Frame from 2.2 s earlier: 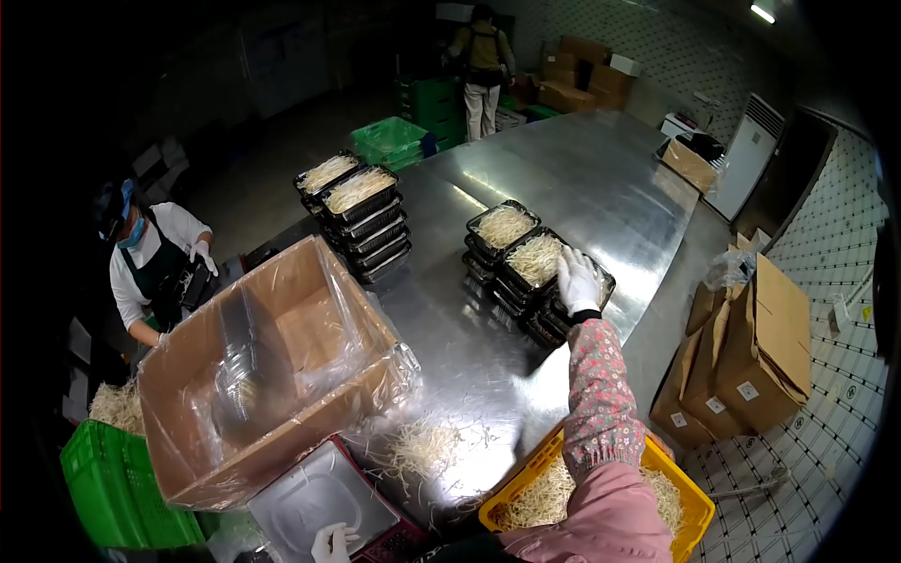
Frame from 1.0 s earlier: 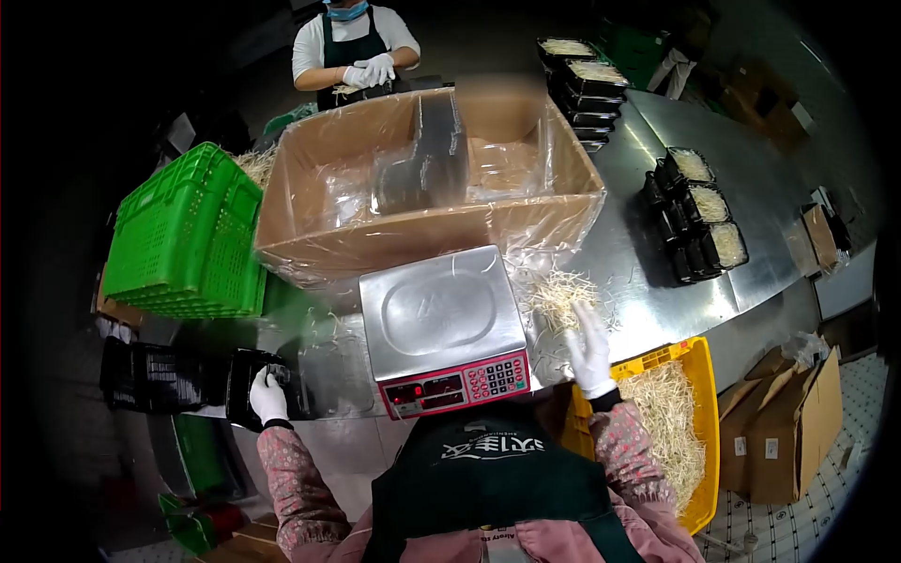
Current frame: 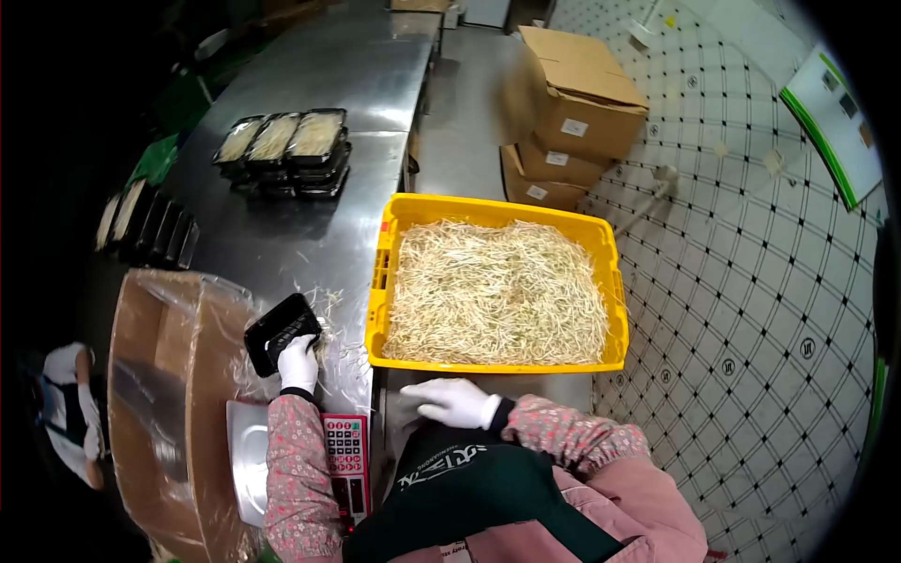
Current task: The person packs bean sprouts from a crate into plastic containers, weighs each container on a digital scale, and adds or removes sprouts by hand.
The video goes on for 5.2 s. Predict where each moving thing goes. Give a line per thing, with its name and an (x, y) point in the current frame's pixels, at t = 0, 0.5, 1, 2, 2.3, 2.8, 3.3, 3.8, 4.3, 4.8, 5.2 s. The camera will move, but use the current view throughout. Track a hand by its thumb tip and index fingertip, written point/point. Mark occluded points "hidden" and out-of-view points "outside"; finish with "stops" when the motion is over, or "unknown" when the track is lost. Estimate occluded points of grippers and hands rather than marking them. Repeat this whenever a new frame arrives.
left hand: (309, 347)/(313, 336) (457, 357)/(465, 313) (459, 356)/(463, 316) (445, 262)/(441, 247) (447, 303)/(431, 270) (431, 315)/(423, 293) (457, 307)/(459, 255) (446, 299)/(442, 278) (420, 310)/(403, 294) (361, 308)/(356, 298) (259, 351)/(237, 352)
right hand: (423, 411)/(406, 392) (494, 360)/(477, 305) (499, 356)/(473, 317) (474, 257)/(466, 244) (459, 298)/(455, 258) (479, 293)/(464, 265) (469, 313)/(452, 253) (506, 270)/(500, 255) (471, 276)/(475, 237) (441, 348)/(441, 279) (468, 275)/(471, 222)

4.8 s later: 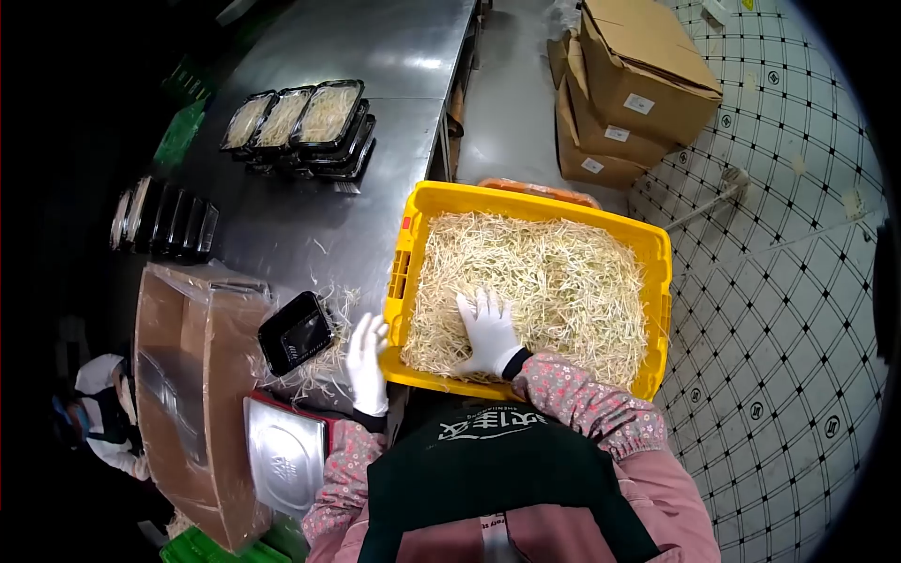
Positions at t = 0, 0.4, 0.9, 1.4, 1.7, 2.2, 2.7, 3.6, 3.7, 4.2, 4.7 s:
black plastic tray: (296, 334) (296, 334) (295, 331) (314, 335) (304, 349) (298, 374) (254, 454) (255, 492) (255, 492) (265, 476) (266, 473)
handful of bean sprouts: hidden hidden hidden hidden hidden (458, 322) (252, 453) (254, 490) (254, 490) (264, 473) (267, 472)
left hand: (369, 331)/(366, 314) (270, 359)/(249, 357) (272, 358)/(271, 361) (281, 366)/(285, 370) (271, 384)/(268, 378) (261, 408)/(255, 391) (266, 463)/(238, 456) (244, 515)/(222, 510) (243, 518)/(217, 513) (265, 480)/(251, 472) (270, 482)/(246, 476)
right hand: (457, 370)/(465, 294) (499, 283)/(509, 220) (498, 269)/(517, 220) (486, 365)/(470, 299) (492, 294)/(488, 230) (474, 342)/(473, 293) (266, 449)/(233, 438) (232, 436)/(210, 414) (249, 435)/(205, 409) (240, 426)/(240, 420) (274, 466)/(254, 462)

